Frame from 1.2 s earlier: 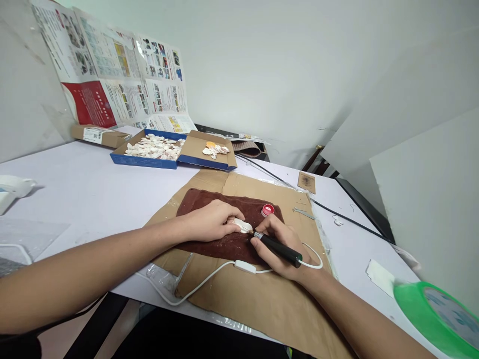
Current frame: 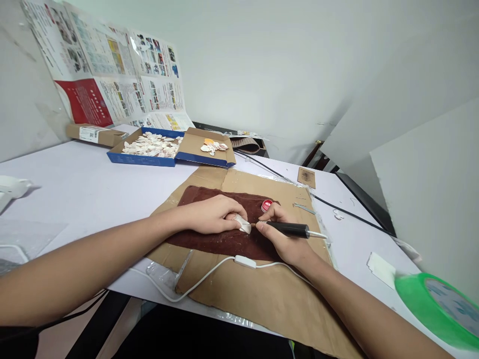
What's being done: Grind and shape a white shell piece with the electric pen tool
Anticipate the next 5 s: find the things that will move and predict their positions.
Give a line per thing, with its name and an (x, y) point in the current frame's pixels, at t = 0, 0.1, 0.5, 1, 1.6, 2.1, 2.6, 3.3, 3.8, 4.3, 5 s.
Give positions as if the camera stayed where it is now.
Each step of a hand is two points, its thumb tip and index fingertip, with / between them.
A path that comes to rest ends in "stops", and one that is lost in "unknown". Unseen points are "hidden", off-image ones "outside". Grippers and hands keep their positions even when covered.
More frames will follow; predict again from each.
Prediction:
black electric pen tool: (284, 229) (282, 233) (282, 241) (283, 244) (284, 247) (282, 247) (281, 249) (271, 262) (273, 260) (275, 258) (276, 240)
left hand: (237, 224)/(246, 227) (238, 225)/(245, 230) (242, 223)/(250, 224) (244, 222)/(255, 219) (244, 224)/(252, 218) (245, 225)/(251, 220) stops
right hand: (256, 222)/(264, 227) (254, 226)/(262, 229) (254, 233)/(264, 235) (257, 235)/(267, 237) (257, 237)/(270, 241) (255, 236)/(270, 241) (256, 236)/(270, 243) (252, 240)/(259, 252) (252, 239)/(259, 249) (251, 240)/(259, 244) (250, 235)/(252, 232)

